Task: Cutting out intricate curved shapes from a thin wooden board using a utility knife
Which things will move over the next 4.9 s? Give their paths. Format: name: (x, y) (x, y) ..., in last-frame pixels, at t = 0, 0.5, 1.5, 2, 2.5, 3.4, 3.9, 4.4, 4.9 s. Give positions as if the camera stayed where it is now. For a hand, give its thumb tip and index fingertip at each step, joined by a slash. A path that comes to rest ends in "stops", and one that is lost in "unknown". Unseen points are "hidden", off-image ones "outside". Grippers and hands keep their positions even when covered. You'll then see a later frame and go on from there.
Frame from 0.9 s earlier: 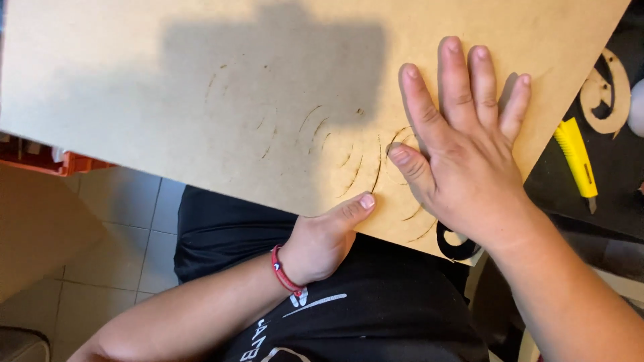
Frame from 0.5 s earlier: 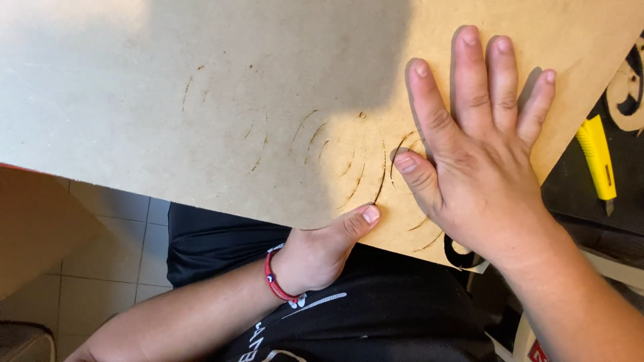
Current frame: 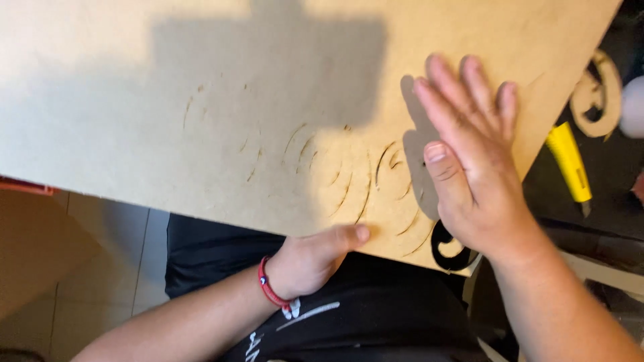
thin wooden board with spiral cuts: (287, 65) (302, 52) (301, 50) (298, 57) (294, 59) (292, 68) stops
yellow utility knife: (571, 166) (571, 166) (578, 157) outside (538, 138) (521, 146) (532, 155) (539, 171) (540, 189)
left hand: (362, 240)/(375, 233) (360, 248)/(359, 260) (354, 232)/(361, 199) (356, 228)/(364, 223) (360, 225)/(371, 214) (360, 226)/(368, 200) (362, 227)/(367, 209) (362, 225)/(368, 194) (360, 226)/(365, 201)
right hand: (433, 145)/(421, 85) (416, 166)/(405, 107) (565, 180)/(595, 150) (630, 214)/outside (448, 152)/(454, 133) (443, 153)/(445, 144) (452, 156)/(457, 141) (463, 155)/(473, 148) (466, 164)/(478, 164)

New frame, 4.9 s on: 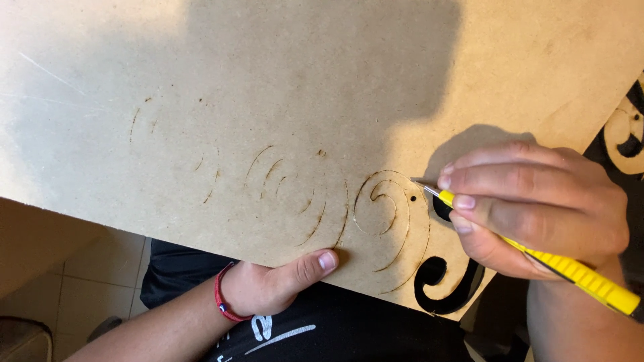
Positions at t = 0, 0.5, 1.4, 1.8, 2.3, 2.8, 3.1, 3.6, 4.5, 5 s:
thin wooden board with spiral cuts: (267, 72) (262, 76) (262, 54) (274, 43) (278, 40) (285, 44) (285, 45) (283, 53) (269, 61) (276, 77)
yellow utility knife: (538, 253) (536, 267) (630, 178) (618, 158) stops
left hand: (328, 257)/(341, 227) (325, 258)/(341, 221) (329, 286)/(343, 234) (305, 308)/(320, 279) (297, 217)/(313, 201) (284, 175)/(296, 167) (295, 173)/(308, 166) (308, 170)/(322, 165) (282, 301)/(314, 279) (323, 289)/(346, 262)
right hand: (451, 208)/(467, 209) (454, 220)/(468, 218) (601, 191)/(627, 180) (481, 259)/(534, 158) (425, 203)/(409, 147) (437, 184)/(419, 133) (431, 187)/(415, 134) (388, 199)/(458, 40) (393, 335)/(441, 278) (389, 281)/(390, 256)

